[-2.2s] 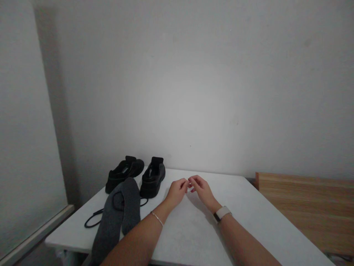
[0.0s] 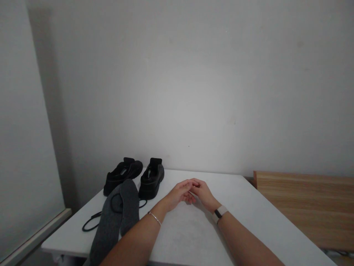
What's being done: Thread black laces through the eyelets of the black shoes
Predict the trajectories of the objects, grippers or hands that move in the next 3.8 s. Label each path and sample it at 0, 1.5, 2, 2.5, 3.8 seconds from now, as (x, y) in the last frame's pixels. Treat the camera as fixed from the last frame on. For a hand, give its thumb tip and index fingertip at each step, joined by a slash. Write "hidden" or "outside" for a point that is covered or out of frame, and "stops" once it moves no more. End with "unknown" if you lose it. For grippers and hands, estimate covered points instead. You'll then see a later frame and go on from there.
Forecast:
black shoe: (152, 180) (152, 180) (152, 175) (187, 172) (205, 194)
left hand: (192, 183)/(198, 186) (188, 179)/(189, 183) (187, 179)/(190, 184) (180, 176)/(183, 178) (187, 176)/(192, 178)
right hand: (187, 185)/(187, 187) (152, 181)/(154, 173) (148, 180)/(147, 175) (188, 180)/(189, 180) (138, 198)/(148, 194)

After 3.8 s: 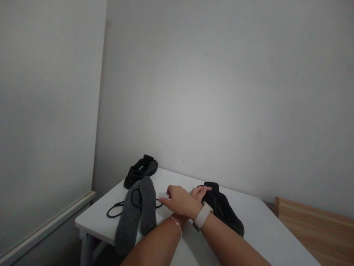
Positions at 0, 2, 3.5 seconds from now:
black shoe: (222, 209) hidden (220, 223)
gray insole: (148, 205) (186, 170) (224, 211)
right hand: (160, 197)/(168, 196) (188, 173)/(184, 171) (248, 211)/(243, 218)

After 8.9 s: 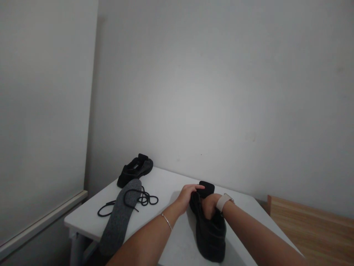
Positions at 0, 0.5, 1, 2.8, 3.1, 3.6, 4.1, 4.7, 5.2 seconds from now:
black shoe: (208, 224) (204, 220) (207, 211) (203, 223) (203, 223) (201, 225) (203, 227) stops
black shoelace: (143, 198) (143, 198) (142, 198) (199, 184) (206, 185) (226, 199) (224, 198) (211, 189) (208, 196)
left hand: (195, 191)/(204, 188) (195, 180)/(201, 180) (199, 184)/(205, 200) (180, 169)/(183, 171) (197, 186)/(200, 187) (197, 192)/(201, 193) (198, 192)/(199, 195) (196, 184)/(196, 176) (177, 170)/(176, 169)
right hand: (210, 228)/(211, 225) (197, 203)/(195, 203) (149, 215)/(151, 196) (227, 188)/(230, 186) (204, 188)/(202, 178) (202, 192)/(195, 193) (204, 194)/(195, 189) (218, 180)/(215, 182) (236, 184)/(235, 183)

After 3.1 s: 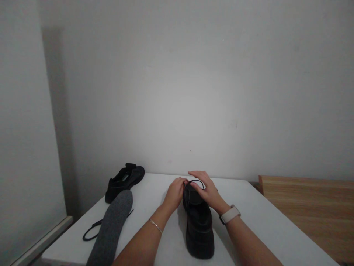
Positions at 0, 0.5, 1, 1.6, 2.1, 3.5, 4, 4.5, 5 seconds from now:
black shoelace: (195, 181) (215, 190) (214, 190) (201, 184) (200, 191) stops
left hand: (187, 184)/(191, 184) (189, 189)/(192, 190) (189, 189)/(190, 193) (186, 182)/(184, 174) (166, 172)/(166, 171) (186, 196)/(183, 196) (186, 196)/(183, 196) (187, 194)/(184, 194) (182, 199)/(182, 199)
right hand: (192, 184)/(189, 174) (191, 189)/(184, 192) (194, 190)/(184, 188) (207, 173)/(204, 176) (225, 173)/(225, 172) (203, 195)/(206, 196) (202, 196)/(205, 197) (203, 198)/(203, 199) (203, 198)/(207, 199)

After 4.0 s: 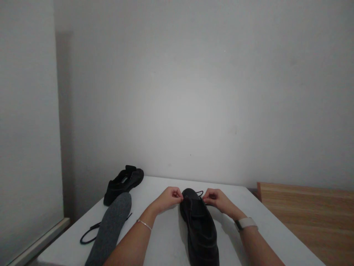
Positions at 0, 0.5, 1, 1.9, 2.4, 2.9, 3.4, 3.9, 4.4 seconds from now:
right hand: (202, 201)/(205, 202) (202, 203)/(202, 204) (202, 203)/(206, 204) (205, 206)/(208, 205) (204, 207)/(208, 205) (205, 207)/(208, 206) (203, 203)/(208, 203) (204, 206)/(208, 206) (205, 208)/(210, 207)

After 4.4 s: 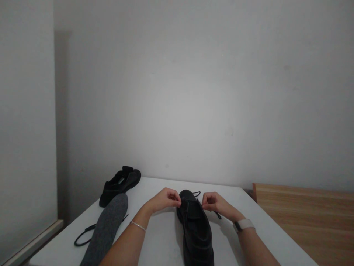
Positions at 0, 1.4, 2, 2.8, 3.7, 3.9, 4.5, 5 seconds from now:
left hand: (182, 206)/(180, 204) (183, 203)/(181, 202) (184, 205)/(181, 200) (184, 203)/(181, 203) (184, 205)/(182, 199) stops
right hand: (202, 208)/(206, 208) (200, 205)/(205, 205) (199, 205)/(203, 203) (199, 203)/(202, 204) (200, 203)/(198, 196) (202, 200)/(200, 196) (199, 200)/(199, 197) (199, 201)/(198, 198)

